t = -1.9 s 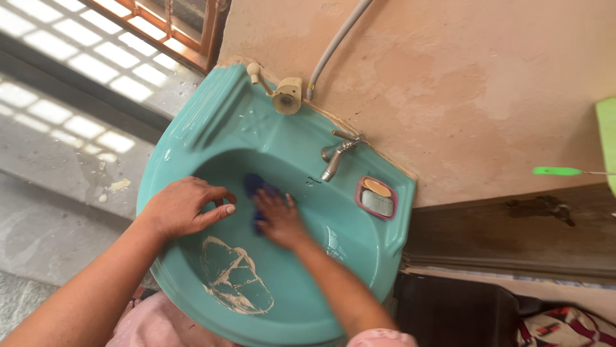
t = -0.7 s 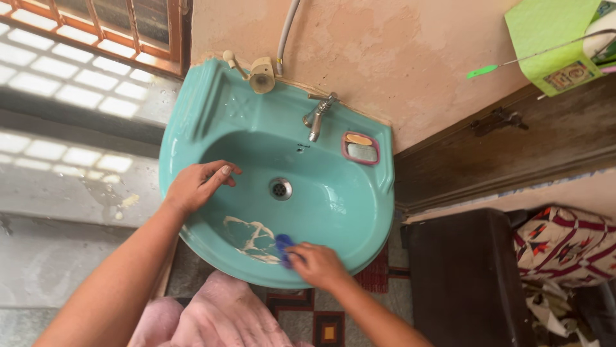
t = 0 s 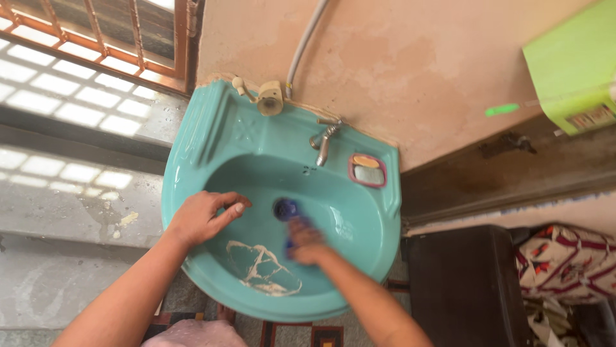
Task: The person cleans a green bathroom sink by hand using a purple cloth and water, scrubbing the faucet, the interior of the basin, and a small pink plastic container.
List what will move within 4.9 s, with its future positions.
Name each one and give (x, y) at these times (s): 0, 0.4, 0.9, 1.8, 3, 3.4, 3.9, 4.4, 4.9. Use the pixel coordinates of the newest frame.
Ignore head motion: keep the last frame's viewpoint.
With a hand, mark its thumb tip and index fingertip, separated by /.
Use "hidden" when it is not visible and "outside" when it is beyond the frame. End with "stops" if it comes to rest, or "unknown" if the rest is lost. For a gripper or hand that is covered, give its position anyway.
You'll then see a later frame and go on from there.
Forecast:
purple scrubbing cloth: (295, 224) (245, 179) (363, 211) (276, 245) (312, 265) (331, 241) (350, 251) stops
metal faucet lever handle: (327, 121) (327, 121) (327, 121) (327, 121) (327, 121) (327, 121) (343, 142) (348, 145) (348, 145)
left hand: (242, 207)/(246, 204) (249, 214)/(246, 211) (247, 210)/(242, 207) (244, 206)/(245, 207) (251, 210)/(246, 208) (247, 211)/(241, 210) (249, 216)/(245, 213) (251, 220)/(246, 216) (249, 222)/(247, 217)
right hand: (287, 253)/(291, 218) (261, 197)/(236, 187) (360, 237)/(357, 210) (267, 259)/(269, 231) (320, 284)/(307, 260) (327, 220)/(317, 209) (349, 157)/(346, 169) (292, 187)/(292, 186) (301, 173)/(291, 170)

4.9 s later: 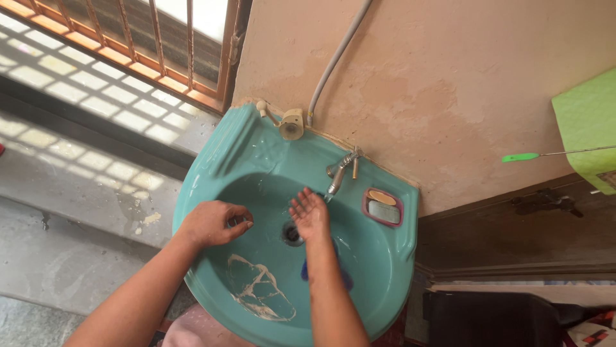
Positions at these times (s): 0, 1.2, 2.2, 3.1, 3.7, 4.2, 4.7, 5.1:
purple scrubbing cloth: (335, 267) (335, 267) (335, 267) (322, 267) (240, 284) (296, 255) (248, 218) (334, 220)
left hand: (247, 226)/(247, 222) (248, 229)/(249, 225) (252, 215)/(249, 214) (271, 223)/(263, 223) (294, 217)/(292, 212) (186, 238)/(182, 236) (252, 235)/(244, 231) (256, 232)/(248, 229)
right hand: (313, 193)/(305, 189) (328, 217)/(323, 215) (278, 280)/(272, 285) (324, 261)/(325, 240) (268, 262)/(258, 247) (318, 270)/(317, 252) (233, 257)/(227, 235) (349, 241)/(333, 234)

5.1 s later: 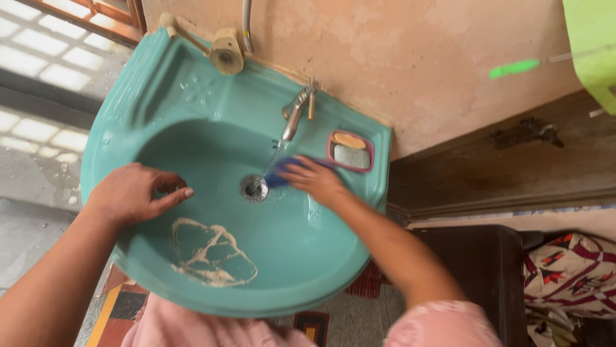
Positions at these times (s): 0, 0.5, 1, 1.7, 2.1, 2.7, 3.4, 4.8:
purple scrubbing cloth: (287, 171) (246, 275) (318, 229) (255, 237) (226, 187) (226, 187) (226, 187) (201, 250)
left hand: (191, 196)/(182, 192) (184, 198)/(180, 193) (191, 192)/(188, 187) (274, 158)/(274, 159) (240, 144)/(235, 149) (284, 153)/(289, 163) (178, 191)/(181, 188) (167, 189)/(164, 181)
right hand: (311, 189)/(294, 183) (268, 276)/(266, 264) (317, 245)/(310, 237) (261, 253)/(252, 235) (255, 151)/(247, 147) (332, 227)/(334, 231) (213, 240)/(220, 241) (220, 262)/(212, 250)

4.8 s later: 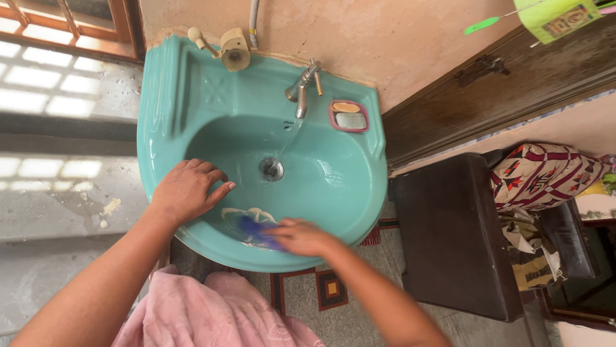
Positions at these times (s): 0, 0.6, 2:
purple scrubbing cloth: (262, 232) (285, 153) (340, 216)
left hand: (232, 186)/(222, 181) (225, 193)/(218, 188) (308, 87)/(313, 78)
right hand: (277, 240)/(264, 233) (296, 161)/(284, 155) (338, 216)/(329, 208)

